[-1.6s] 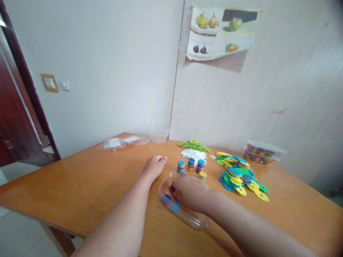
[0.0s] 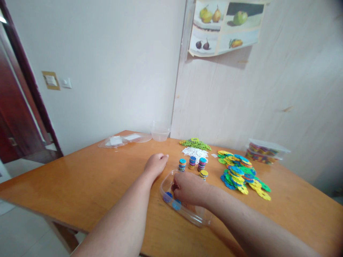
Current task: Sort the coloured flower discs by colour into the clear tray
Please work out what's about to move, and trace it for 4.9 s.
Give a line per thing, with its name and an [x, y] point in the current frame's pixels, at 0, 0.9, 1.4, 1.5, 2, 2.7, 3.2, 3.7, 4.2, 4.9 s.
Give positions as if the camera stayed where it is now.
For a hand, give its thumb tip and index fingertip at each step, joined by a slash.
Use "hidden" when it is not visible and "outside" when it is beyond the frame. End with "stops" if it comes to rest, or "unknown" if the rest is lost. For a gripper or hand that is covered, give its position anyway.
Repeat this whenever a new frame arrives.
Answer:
brown flower disc: [174, 188] [183, 192] stops
yellow flower disc: [204, 173] [204, 173] [204, 173] [204, 173] [205, 171] [193, 197] [189, 197] stops
right hand: [177, 190]/[177, 189] [187, 192]/[188, 196] [212, 170]/[210, 171] [208, 173]/[208, 172] [206, 174]/[206, 172] [202, 192]/[195, 193] [193, 193]/[188, 195] [203, 177]/[197, 176] [206, 180]/[209, 183] [198, 176]/[195, 176]

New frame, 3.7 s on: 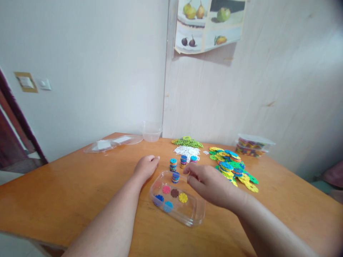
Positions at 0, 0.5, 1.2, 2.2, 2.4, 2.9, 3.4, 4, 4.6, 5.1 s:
light blue flower disc: [194, 171] [194, 171] hidden [194, 169] [193, 166] [167, 196] [166, 208] stops
right hand: [192, 177]/[186, 176] [196, 179]/[199, 181] [187, 176]/[185, 175] [198, 173]/[194, 171] [197, 173]/[194, 169] [175, 194]/[169, 197] [176, 204]/[167, 209] [178, 188]/[172, 193] [198, 164]/[196, 165] [196, 171]/[195, 170]

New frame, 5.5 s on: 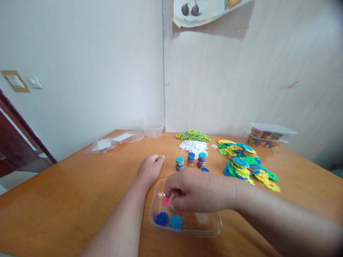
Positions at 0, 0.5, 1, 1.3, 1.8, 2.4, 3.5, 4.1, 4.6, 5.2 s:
dark blue flower disc: [189, 187] [162, 217] [161, 217] [165, 209] [172, 213] [163, 220] stops
right hand: [177, 207]/[172, 204] [170, 223]/[171, 219] [167, 222]/[169, 218] [173, 215]/[173, 208] [182, 216]/[182, 213] [172, 209]/[173, 212] [180, 212]/[185, 217] [182, 217]/[185, 219] [185, 220]/[185, 223] [184, 202]/[184, 204]

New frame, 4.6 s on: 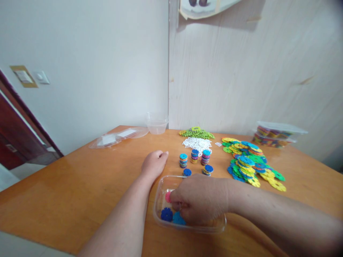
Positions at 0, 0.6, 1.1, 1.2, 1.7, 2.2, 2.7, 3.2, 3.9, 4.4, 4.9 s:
dark blue flower disc: [208, 168] [208, 168] [208, 168] [208, 168] [209, 167] [184, 184] [166, 214] [166, 214] [166, 214] [166, 214] hidden
dark blue flower disc: hidden hidden hidden hidden hidden hidden [209, 169] [209, 169] [207, 167] [179, 190] [165, 213]
right hand: [189, 214]/[189, 217] [189, 196]/[187, 199] [217, 169]/[211, 167] [217, 171]/[211, 167] [214, 172]/[211, 169] [195, 191]/[190, 190] [176, 219]/[168, 215] [211, 165]/[207, 164] [214, 172]/[209, 168] [189, 200]/[186, 196] [178, 207]/[169, 211]

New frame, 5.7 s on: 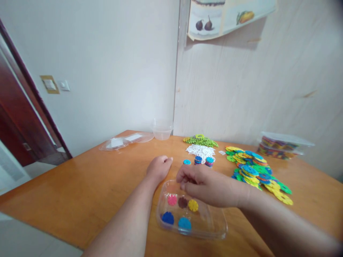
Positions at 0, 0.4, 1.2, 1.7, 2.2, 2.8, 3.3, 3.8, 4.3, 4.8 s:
whitish flower disc: [211, 175] [211, 175] [212, 175] [196, 208] [199, 223] stops
yellow flower disc: hidden hidden hidden hidden hidden [211, 175] [211, 174] [210, 175] [210, 173] [205, 170]
right hand: [188, 189]/[181, 188] [218, 172]/[217, 171] [218, 180]/[215, 176] [209, 218]/[194, 210] [208, 200]/[197, 203] [223, 179]/[216, 174] [216, 181]/[213, 178] [215, 176]/[211, 174] [216, 177]/[214, 179] [211, 170]/[209, 172]

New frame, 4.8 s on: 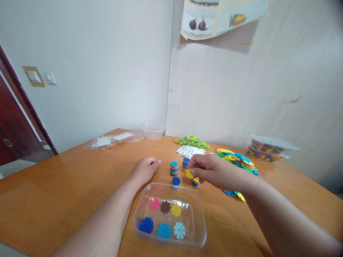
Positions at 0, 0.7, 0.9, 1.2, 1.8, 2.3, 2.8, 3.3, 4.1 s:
yellow flower disc: [190, 173] [177, 210] [176, 210] [176, 210] [176, 211] [174, 209] [176, 207] stops
right hand: [195, 173]/[194, 176] [184, 206]/[177, 209] [186, 214]/[177, 210] [185, 207]/[176, 206] [183, 208]/[183, 208] [176, 212]/[184, 210] [181, 212]/[182, 205] [183, 215]/[180, 207] [183, 200]/[182, 198]

